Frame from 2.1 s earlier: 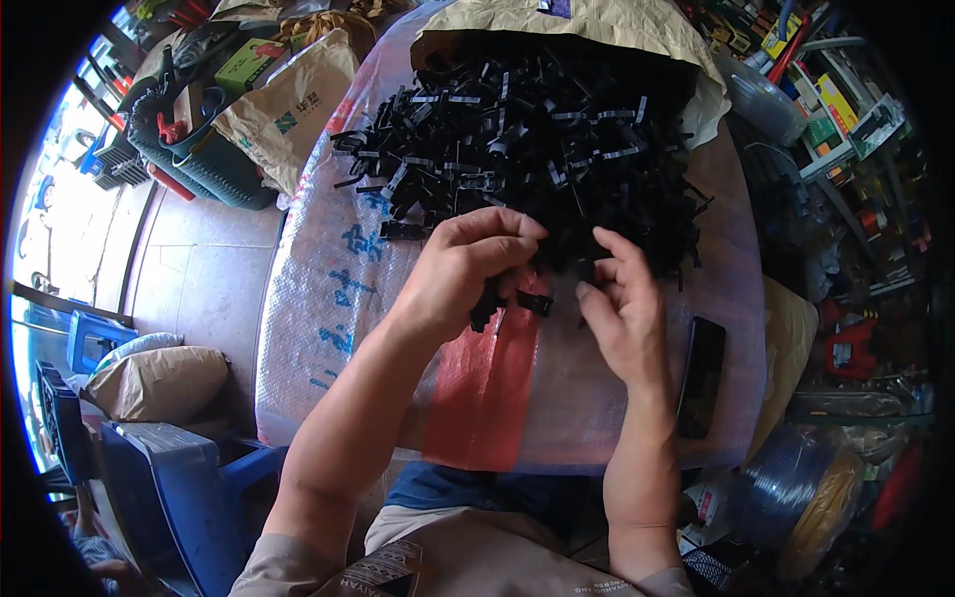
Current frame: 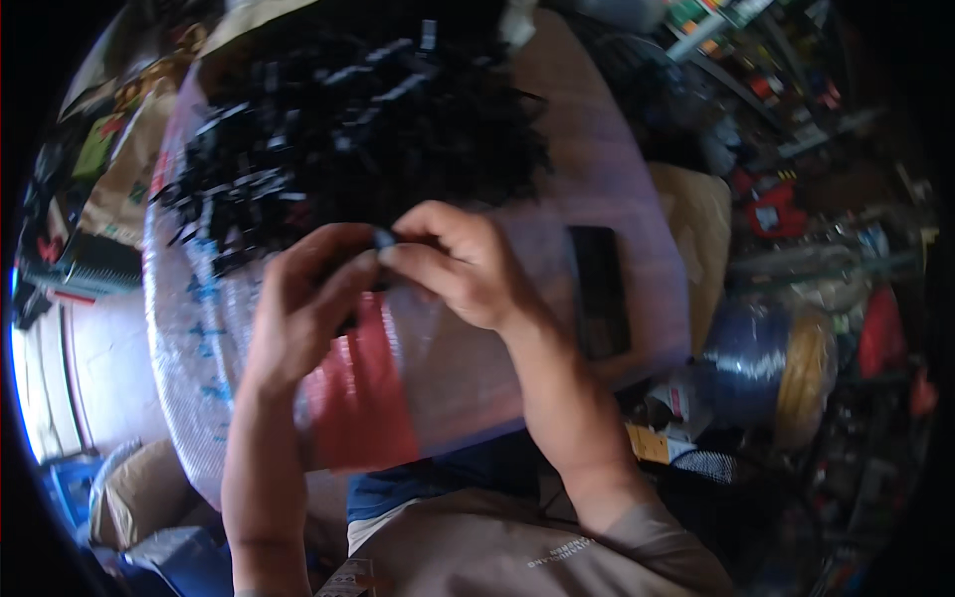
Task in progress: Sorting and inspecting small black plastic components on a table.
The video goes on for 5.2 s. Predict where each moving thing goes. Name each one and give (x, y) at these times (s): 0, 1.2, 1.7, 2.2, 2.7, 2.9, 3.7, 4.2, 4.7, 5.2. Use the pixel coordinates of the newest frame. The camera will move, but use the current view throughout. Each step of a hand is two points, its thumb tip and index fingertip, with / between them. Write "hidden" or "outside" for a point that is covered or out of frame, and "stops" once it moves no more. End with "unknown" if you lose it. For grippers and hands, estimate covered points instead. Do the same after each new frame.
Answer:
handful of black plastic parts: (340, 298) (273, 294) (354, 263) (359, 261) (374, 292) (347, 335) (374, 295) (292, 277) hidden hidden
small black plastic clip: hidden (387, 249) (407, 237) (397, 233) (405, 249) (402, 262) (398, 272) hidden hidden hidden
left hand: (368, 258)/(376, 238) (275, 225)/(287, 220) (398, 261)/(387, 232) (389, 251)/(390, 240) (397, 265)/(393, 258) (376, 258)/(389, 268) (388, 307)/(381, 255) (272, 219)/(309, 181) (145, 253)/(128, 245) (232, 126)/(226, 122)
right hand: (388, 257)/(388, 254) (405, 254)/(394, 237) (430, 228)/(411, 208) (411, 236)/(400, 223) (426, 255)/(410, 240) (416, 277)/(410, 255) (413, 285)/(407, 281) (446, 227)/(432, 197) (475, 186)/(463, 176) (482, 174)/(490, 139)

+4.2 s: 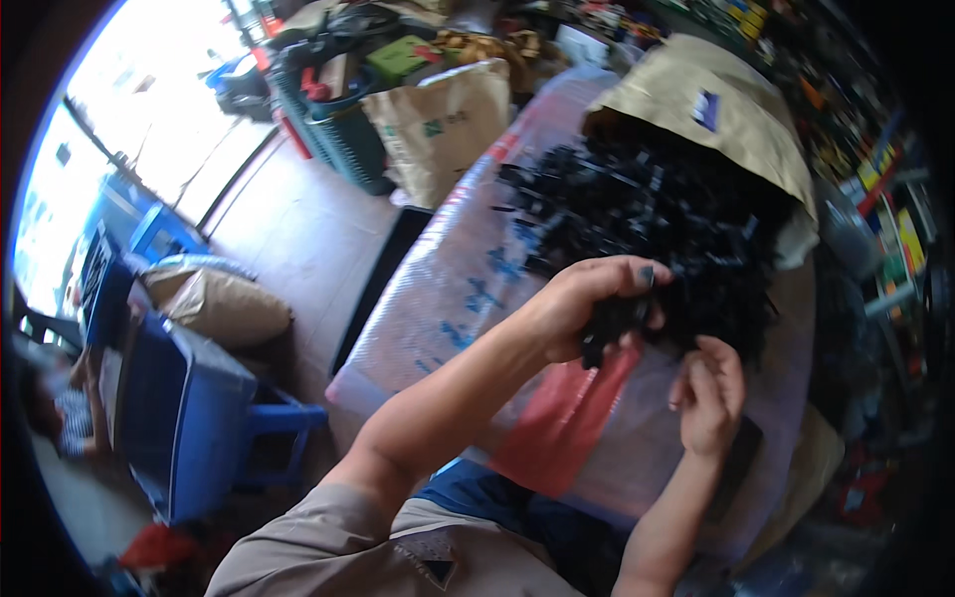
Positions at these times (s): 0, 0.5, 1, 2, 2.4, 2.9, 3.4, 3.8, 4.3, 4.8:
pile of black plastic parts: (657, 231) (657, 231) (663, 247) (672, 294) (667, 296) (658, 283) stops
small black plastic clip: hidden hidden hidden hidden hidden hidden (710, 331) (693, 348) (685, 349) (681, 352)
left hand: (633, 283)/(657, 277) (458, 189)/(437, 166) (589, 171)/(570, 157) (611, 286)/(609, 231) (626, 324)/(635, 297) (650, 336)/(667, 296) (667, 326)/(686, 305) (671, 383)/(683, 334) (668, 359)/(680, 345) (673, 361)/(671, 356)
right hand: (695, 363)/(697, 338) (719, 348)/(716, 336) (724, 342)/(740, 322) (695, 358)/(720, 330) (658, 385)/(670, 353) (689, 416)/(697, 402) (724, 348)/(725, 333) (715, 337)/(711, 353) (690, 357)/(692, 346) (688, 367)/(689, 351)

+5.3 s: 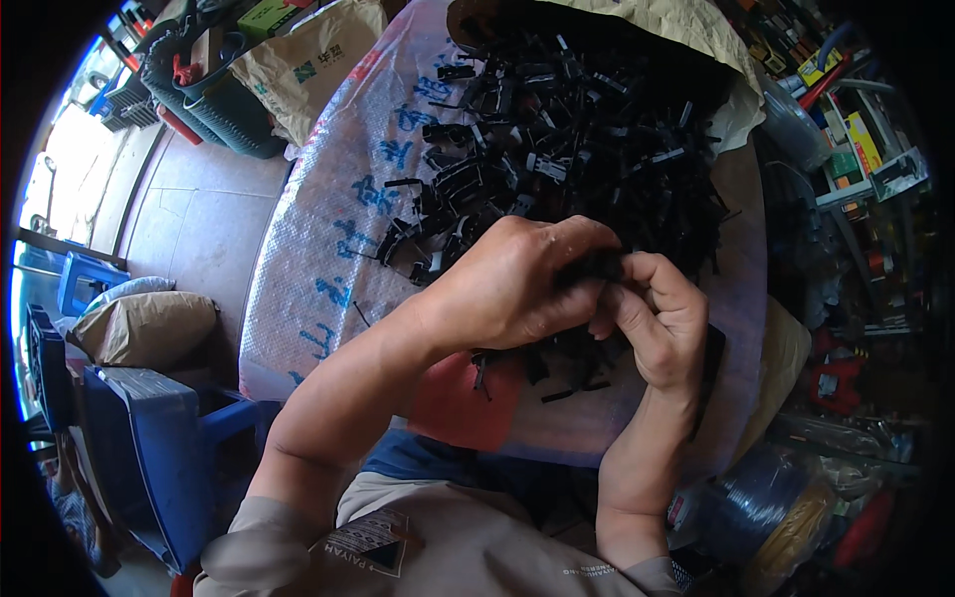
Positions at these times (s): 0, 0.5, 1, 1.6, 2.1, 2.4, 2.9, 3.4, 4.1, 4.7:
small black plastic clip: (600, 267) (488, 166) hidden hidden hidden hidden hidden hidden hidden hidden
small black plastic clip: hidden hidden (603, 258) (623, 261) (602, 270) (611, 253) (613, 260) (592, 258) hidden hidden
left hand: (591, 287)/(612, 238) (521, 176)/(525, 164) (579, 243)/(586, 235) (600, 267)/(605, 245) (592, 298)/(593, 259) (598, 279)/(606, 232) (593, 247)/(598, 262) (599, 272)/(602, 258) (576, 281)/(598, 231) (581, 224)/(578, 200)
right hand: (609, 282)/(606, 275) (534, 336)/(538, 323) (630, 272)/(630, 256) (618, 273)/(629, 258) (612, 287)/(610, 279) (616, 273)/(621, 263) (616, 264)/(627, 239) (619, 261)/(617, 260) (634, 264)/(633, 261) (656, 233)/(652, 239)

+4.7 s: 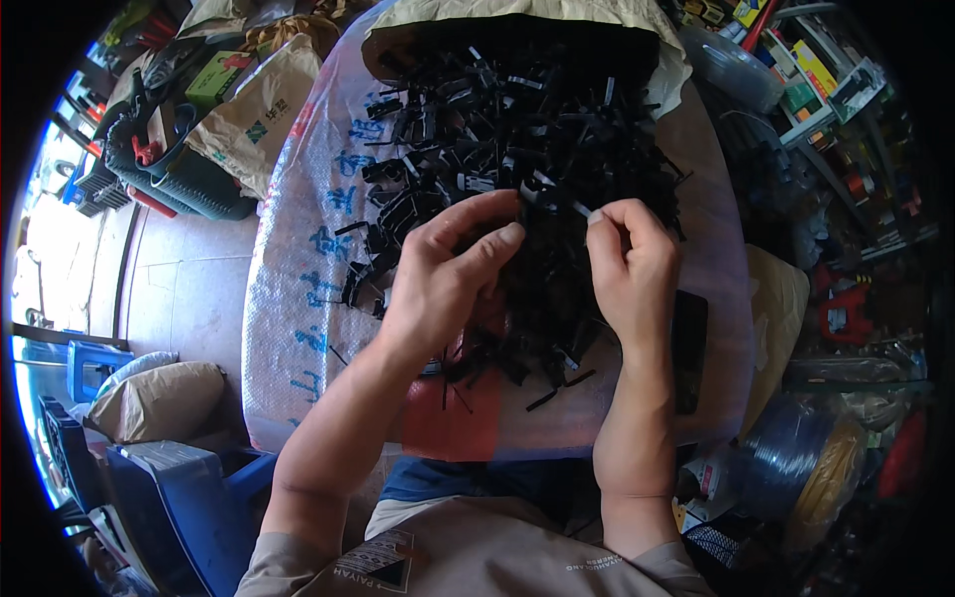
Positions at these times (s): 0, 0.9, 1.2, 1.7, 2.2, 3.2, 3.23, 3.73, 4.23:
small black plastic clip: (549, 201) (537, 270) (494, 235) (546, 251) (554, 257) (530, 218) (540, 228) (548, 242) (539, 231)
left hand: (514, 230)/(512, 205) (534, 297)/(530, 249) (503, 261)/(535, 224) (536, 249)/(545, 265) (540, 272)/(540, 251) (519, 245)/(522, 217) (527, 257)/(531, 224) (531, 252)/(542, 235) (520, 251)/(532, 259)
right hand: (597, 218)/(594, 225) (552, 286)/(557, 282) (541, 276)/(547, 247) (556, 256)/(561, 243) (572, 263)/(568, 249) (547, 245)/(550, 243) (552, 242)/(556, 240) (564, 263)/(567, 249) (561, 255)/(563, 231)

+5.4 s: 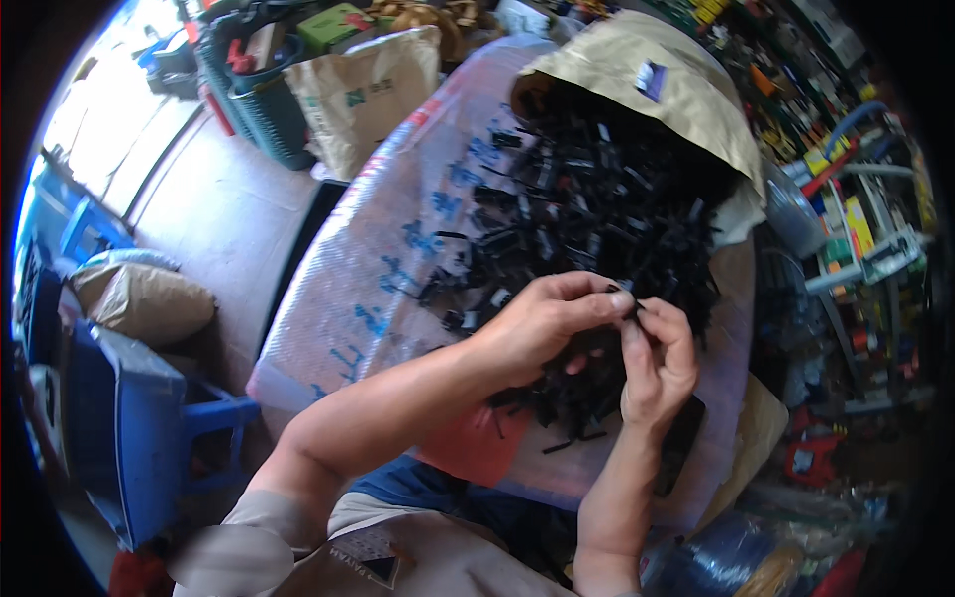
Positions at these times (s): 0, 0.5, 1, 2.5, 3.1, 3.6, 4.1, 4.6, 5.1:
small black plastic clip: hidden hidden (548, 271) (633, 326) (625, 277) (619, 327) (597, 310) hidden hidden
left hand: (623, 291)/(627, 298) (348, 131)/(332, 132) (547, 286)/(558, 256) (622, 340)/(623, 329) (613, 289)/(618, 260) (614, 346)/(627, 310) (595, 327)/(603, 294) (571, 258)/(575, 254) (610, 290)/(614, 282)
right hand: (629, 327)/(640, 317) (640, 324)/(648, 294) (616, 332)/(628, 305) (636, 340)/(641, 323) (617, 354)/(627, 331) (626, 340)/(628, 337) (603, 335)/(605, 331) (594, 333)/(603, 320) (628, 328)/(629, 316)

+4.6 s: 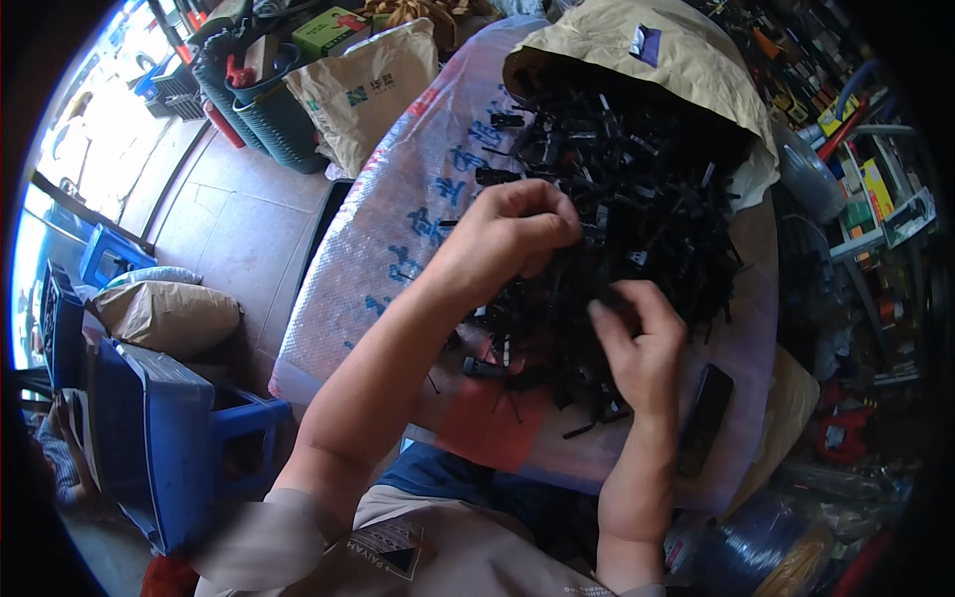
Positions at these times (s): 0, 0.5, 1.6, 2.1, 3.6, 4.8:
left hand: (573, 229)/(578, 225) (620, 261)/(624, 252) (647, 319)/(630, 302) (634, 292)/(648, 274) (585, 248)/(599, 244) (635, 288)/(635, 284)
right hand: (606, 307)/(615, 293) (643, 300)/(643, 288) (676, 307)/(672, 284) (653, 310)/(654, 307) (675, 290)/(668, 272) (647, 303)/(644, 293)

